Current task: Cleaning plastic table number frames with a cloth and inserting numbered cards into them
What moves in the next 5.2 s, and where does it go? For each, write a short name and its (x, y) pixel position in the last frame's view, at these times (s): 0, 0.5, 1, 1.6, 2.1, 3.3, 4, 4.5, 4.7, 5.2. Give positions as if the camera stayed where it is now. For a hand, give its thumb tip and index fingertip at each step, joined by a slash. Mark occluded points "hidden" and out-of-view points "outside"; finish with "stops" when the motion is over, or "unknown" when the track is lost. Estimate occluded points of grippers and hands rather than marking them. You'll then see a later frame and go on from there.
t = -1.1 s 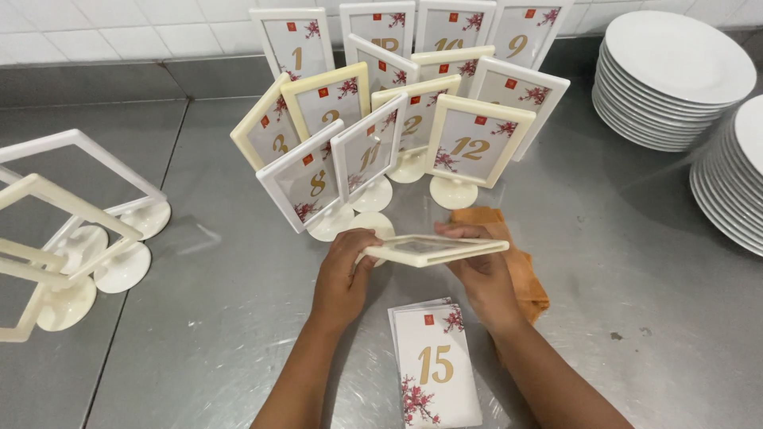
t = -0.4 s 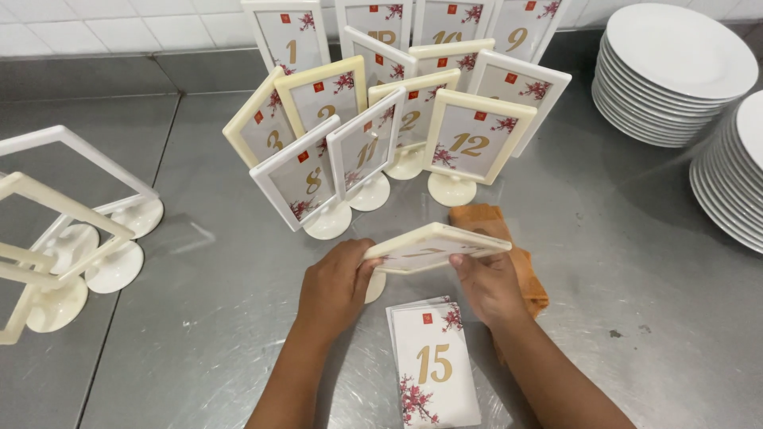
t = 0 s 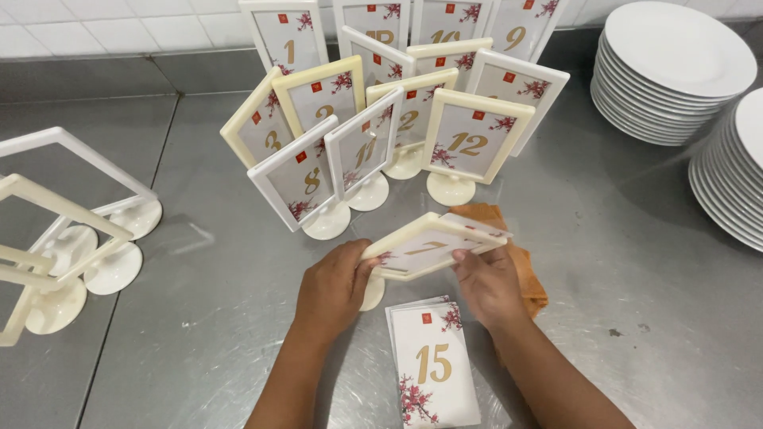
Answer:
cream plastic table number frame: (427, 248) (410, 244) (382, 237) (394, 249) (397, 253) (407, 257) (422, 227) (415, 222) (415, 223) (414, 212)
number 7 card with blossoms: (434, 245) (426, 233) (395, 222) (411, 237) (415, 243) (427, 247) (422, 217) (413, 226) (413, 225) (410, 216)
clear plastic cover sheet: hidden (494, 254) (528, 228) (552, 202) (537, 211) (439, 224) hidden hidden hidden hidden
left hand: (375, 259)/(373, 247) (362, 263)/(360, 245) (338, 253)/(339, 238) (352, 266)/(356, 249) (353, 269)/(359, 250) (363, 275)/(370, 256) (393, 237)/(391, 226) (387, 246)/(384, 237) (386, 244)/(379, 235) (368, 245)/(366, 234)
right hand: (454, 254)/(469, 224) (503, 224)/(514, 197) (543, 222)/(545, 211) (553, 212)/(566, 208) (550, 215)/(563, 210) (501, 232)/(501, 214) (445, 223)/(454, 198) (434, 243)/(444, 215) (431, 239)/(446, 224) (446, 255)/(460, 215)

